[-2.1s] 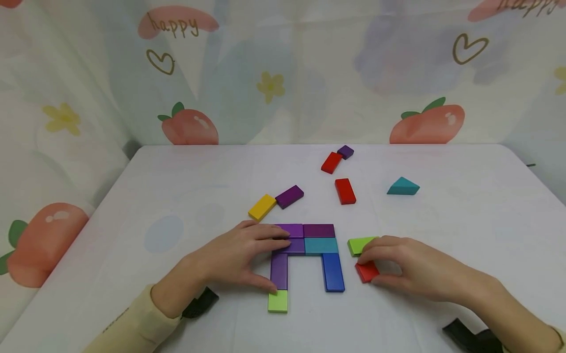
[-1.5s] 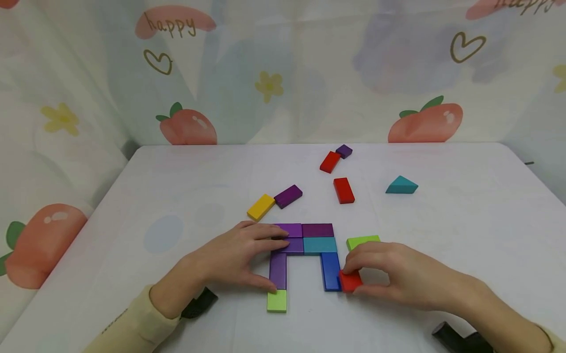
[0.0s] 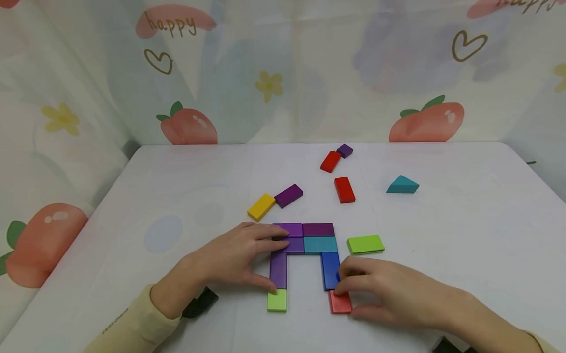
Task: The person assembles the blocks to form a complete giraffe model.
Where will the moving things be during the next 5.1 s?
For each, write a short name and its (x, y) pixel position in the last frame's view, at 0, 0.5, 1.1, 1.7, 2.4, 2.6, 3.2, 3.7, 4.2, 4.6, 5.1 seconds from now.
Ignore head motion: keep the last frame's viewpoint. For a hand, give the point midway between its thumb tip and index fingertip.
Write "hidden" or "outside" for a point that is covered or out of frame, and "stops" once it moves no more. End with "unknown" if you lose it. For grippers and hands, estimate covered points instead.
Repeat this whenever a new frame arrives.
lime green rectangular block: (365, 244) (365, 244) (365, 244) (365, 244) (365, 245) (364, 245) (352, 232) (349, 232) stops
right hand: (350, 306) (346, 304) (346, 300) (353, 264) (369, 254) (368, 256) (361, 250) (359, 240) (357, 235) stops

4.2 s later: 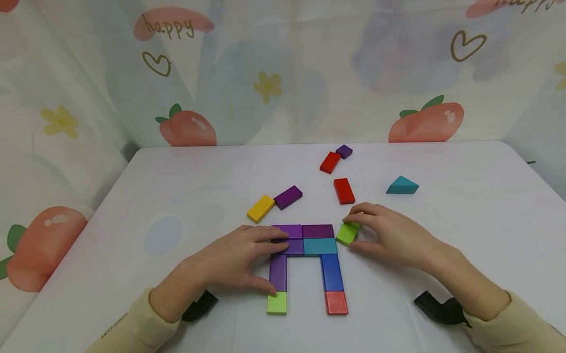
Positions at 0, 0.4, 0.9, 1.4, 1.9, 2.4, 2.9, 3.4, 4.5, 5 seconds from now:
red rectangular block: (344, 191) (344, 191) (344, 191) (344, 191) (344, 191) (344, 192) (352, 199) (356, 204) stops
right hand: (357, 236) (356, 237) (355, 236) (359, 220) (355, 195) (351, 192) (357, 200) (363, 201) stops

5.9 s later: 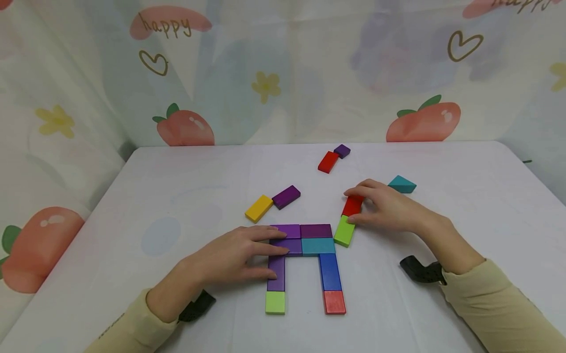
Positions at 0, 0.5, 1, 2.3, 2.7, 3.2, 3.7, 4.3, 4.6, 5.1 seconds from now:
dark purple rectangular block: (286, 197) (286, 197) (286, 197) (286, 197) (286, 197) (286, 197) (286, 197) (284, 196) (288, 197) (305, 194)
right hand: (356, 208) (356, 208) (355, 209) (355, 207) (349, 199) (321, 190) (296, 192) (288, 203) (292, 203) (311, 198)

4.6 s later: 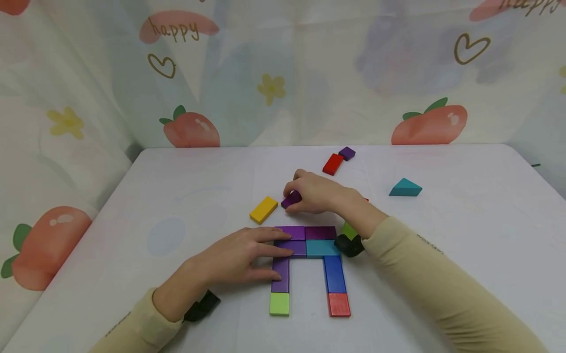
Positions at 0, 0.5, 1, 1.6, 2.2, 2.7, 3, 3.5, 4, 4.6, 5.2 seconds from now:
dark purple rectangular block: (293, 199) (310, 196) (323, 189) (355, 182) (369, 186) (366, 188) stops
right hand: (296, 205) (315, 200) (331, 190) (363, 184) (377, 188) (372, 193) stops

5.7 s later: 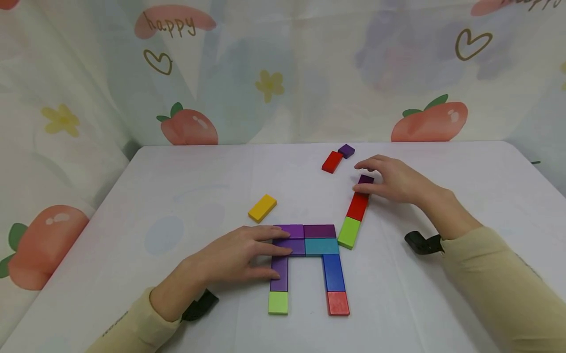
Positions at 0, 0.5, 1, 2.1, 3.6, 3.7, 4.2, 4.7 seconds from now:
red rectangular block: (332, 162) (332, 162) (331, 162) (333, 163) (371, 164) stops
right hand: (364, 180) (351, 167) (344, 158) (337, 164) (376, 166) stops

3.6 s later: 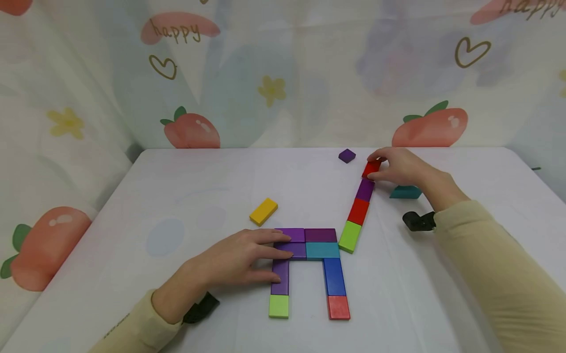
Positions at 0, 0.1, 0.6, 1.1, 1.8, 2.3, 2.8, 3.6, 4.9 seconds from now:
small purple square block: (347, 155) (347, 155) (347, 155) (347, 155) (347, 155) (347, 155) (347, 155) (345, 160) (374, 156)
right hand: (377, 170) (378, 171) (380, 168) (379, 170) (379, 171) (375, 162) (361, 156) (351, 163) (381, 155)

